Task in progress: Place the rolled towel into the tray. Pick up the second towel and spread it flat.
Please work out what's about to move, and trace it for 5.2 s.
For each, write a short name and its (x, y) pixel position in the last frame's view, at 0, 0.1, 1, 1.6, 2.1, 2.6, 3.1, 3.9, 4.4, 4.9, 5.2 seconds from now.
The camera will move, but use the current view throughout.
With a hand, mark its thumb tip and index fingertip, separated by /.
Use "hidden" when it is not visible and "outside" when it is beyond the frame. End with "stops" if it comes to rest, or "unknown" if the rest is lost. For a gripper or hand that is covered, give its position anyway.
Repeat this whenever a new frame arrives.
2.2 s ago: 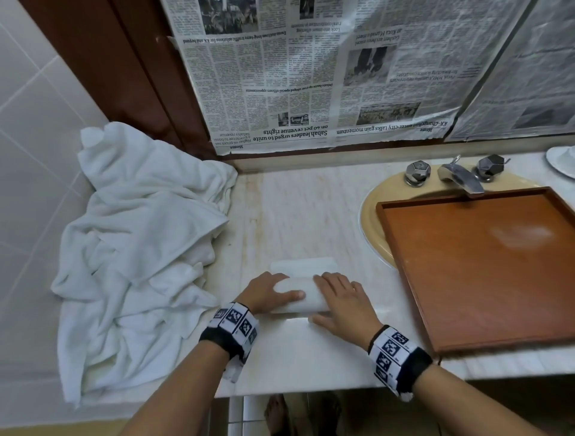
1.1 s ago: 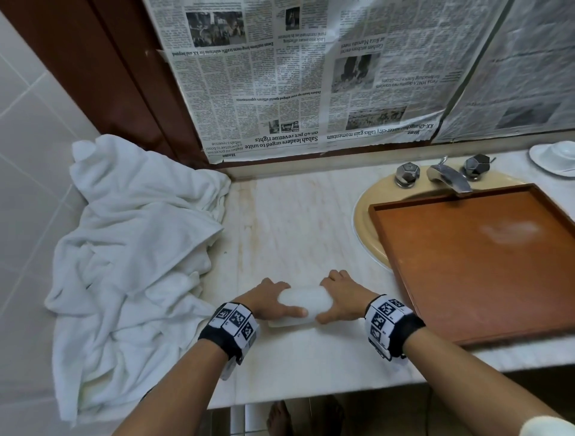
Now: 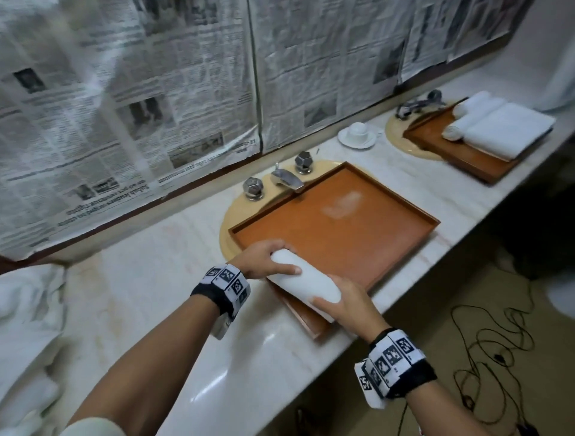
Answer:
white towel: (304, 281) (302, 283) (299, 293) (291, 287) (300, 278) stops
white towel: (20, 351) (20, 351) (20, 351) (20, 351) (20, 351) (20, 351) outside outside outside outside outside
left hand: (299, 272)/(296, 256) (302, 268)/(297, 254) (298, 263)/(292, 246) (247, 285)/(236, 265) (97, 397)/(82, 369) outside outside outside outside outside outside
right hand: (311, 299)/(316, 279) (308, 299)/(316, 281) (300, 300)/(319, 303) (270, 292)/(283, 264) (146, 367)/(161, 311) (18, 421)/(26, 370) (32, 359)/(38, 352) (161, 333)/(166, 335) (207, 353)/(210, 350) (215, 416)/(210, 408) (220, 403)/(224, 402)

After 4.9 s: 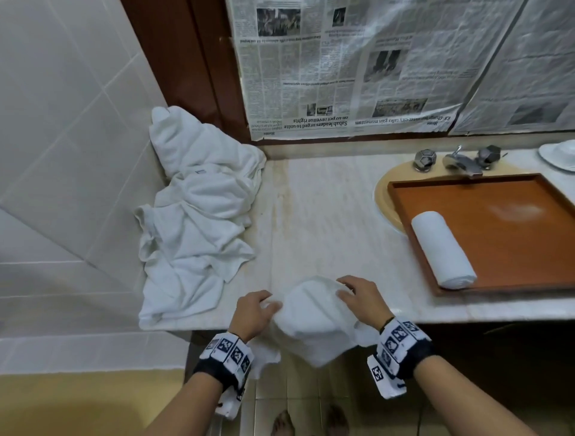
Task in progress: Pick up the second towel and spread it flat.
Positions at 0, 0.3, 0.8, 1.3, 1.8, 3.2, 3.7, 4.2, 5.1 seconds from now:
white towel: (312, 319) (314, 313) (344, 295) (347, 278) (330, 230) (320, 224) (323, 226) (323, 233) (327, 239)
left hand: (280, 303)/(277, 308) (278, 273)/(276, 278) (282, 220)/(281, 225) (276, 200)/(279, 201) (276, 156)/(279, 160) (296, 177)/(290, 168) (300, 187)/(296, 180) (303, 203)/(299, 193) (295, 213)/(286, 201)
right hand: (340, 290)/(336, 285) (364, 273)/(364, 276) (413, 232)/(415, 234) (415, 198)/(415, 200) (380, 151)/(380, 153) (333, 176)/(336, 166) (337, 185)/(340, 176) (341, 198)/(346, 190) (359, 190)/(363, 182)

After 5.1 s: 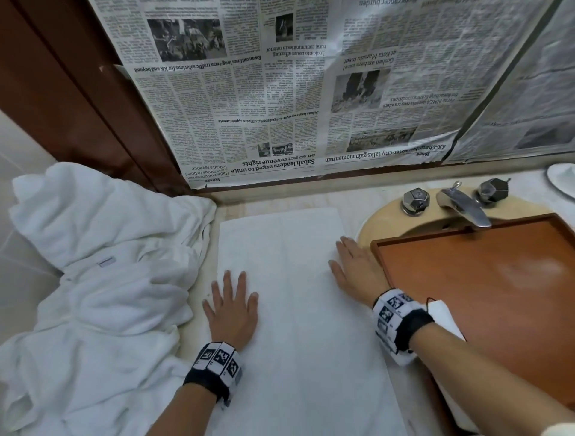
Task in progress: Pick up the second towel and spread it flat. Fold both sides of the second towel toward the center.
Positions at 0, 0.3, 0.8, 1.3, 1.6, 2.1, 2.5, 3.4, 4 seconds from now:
white towel: (296, 328) (299, 325) (295, 331) (294, 335) (292, 329) (290, 307) (298, 303) (305, 304) (270, 300)
left hand: (253, 293)/(241, 273) (252, 294)/(241, 273) (279, 306)/(268, 282) (266, 317)/(256, 293) (268, 308)/(260, 284) (329, 237)/(338, 224) (336, 227)/(342, 228) (332, 218)/(336, 217) (230, 242)/(234, 241)
right hand: (334, 261)/(339, 243) (371, 226)/(374, 212) (299, 308)/(306, 283) (316, 308)/(323, 286) (326, 310)/(334, 284) (351, 309)/(361, 299) (358, 298)/(358, 299) (356, 279)/(358, 284) (243, 299)/(245, 301)

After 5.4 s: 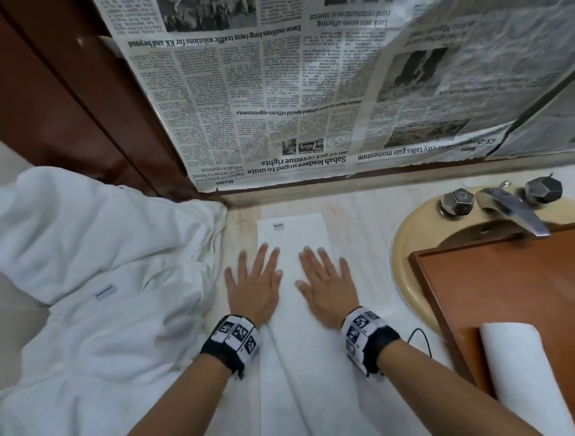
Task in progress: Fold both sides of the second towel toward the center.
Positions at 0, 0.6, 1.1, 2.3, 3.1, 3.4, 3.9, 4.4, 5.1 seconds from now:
white towel: (301, 333) (307, 355) (304, 357) (318, 379) (308, 372) (311, 370) (313, 370) (317, 365) (322, 335)
left hand: (276, 270)/(275, 248) (268, 312)/(263, 284) (274, 333)/(269, 295) (277, 320)/(281, 317) (268, 344)/(270, 325) (284, 353)/(277, 319) (295, 354)/(291, 317) (300, 386)/(293, 345) (297, 298)/(285, 271)
right hand: (303, 278)/(305, 252) (334, 305)/(337, 278) (322, 339)/(324, 312) (323, 389)/(335, 387) (291, 435)/(293, 435) (290, 363)/(289, 334) (317, 353)/(316, 317) (332, 372)/(327, 339) (323, 282)/(319, 257)

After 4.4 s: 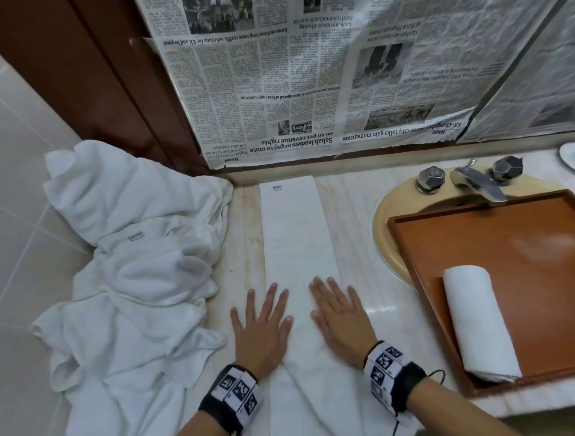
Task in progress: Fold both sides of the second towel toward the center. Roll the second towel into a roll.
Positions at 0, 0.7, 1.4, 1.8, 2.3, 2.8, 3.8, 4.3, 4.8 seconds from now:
white towel: (305, 306) (311, 287) (316, 314) (313, 321) (314, 329) (317, 318) (315, 306) (310, 283) (310, 276)
left hand: (290, 318)/(285, 290) (290, 254)/(281, 235) (296, 297)/(299, 292) (280, 316)/(288, 312) (280, 340)/(284, 317) (287, 346)/(279, 317) (296, 298)/(295, 273) (292, 250)/(285, 231) (306, 302)/(297, 277)
right hand: (317, 310)/(315, 288) (313, 243)/(310, 224) (348, 324)/(353, 324) (314, 369)/(323, 370) (297, 407)/(302, 410) (328, 349)/(326, 316) (315, 298)/(313, 270) (310, 248)/(311, 227) (315, 299)/(310, 280)

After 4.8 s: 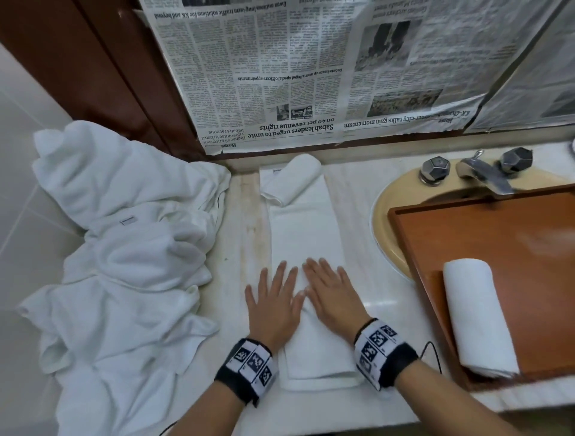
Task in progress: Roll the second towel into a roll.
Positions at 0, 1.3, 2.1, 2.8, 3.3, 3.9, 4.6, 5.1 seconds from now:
white towel: (305, 265) (309, 289) (315, 281) (318, 291) (314, 284) (315, 280) (315, 268) (315, 269)
left hand: (301, 291)/(293, 266) (284, 370)/(281, 386) (287, 338)/(283, 309) (306, 413)/(309, 399) (294, 363)/(294, 362) (300, 378)/(303, 364) (296, 349)/(297, 346) (299, 356)/(296, 332)
right hand: (310, 289)/(306, 270) (336, 376)/(335, 333) (345, 333)/(349, 302) (370, 406)/(365, 401) (361, 364)/(358, 350) (364, 379)/(362, 375) (362, 362)/(355, 348) (354, 337)/(349, 327)

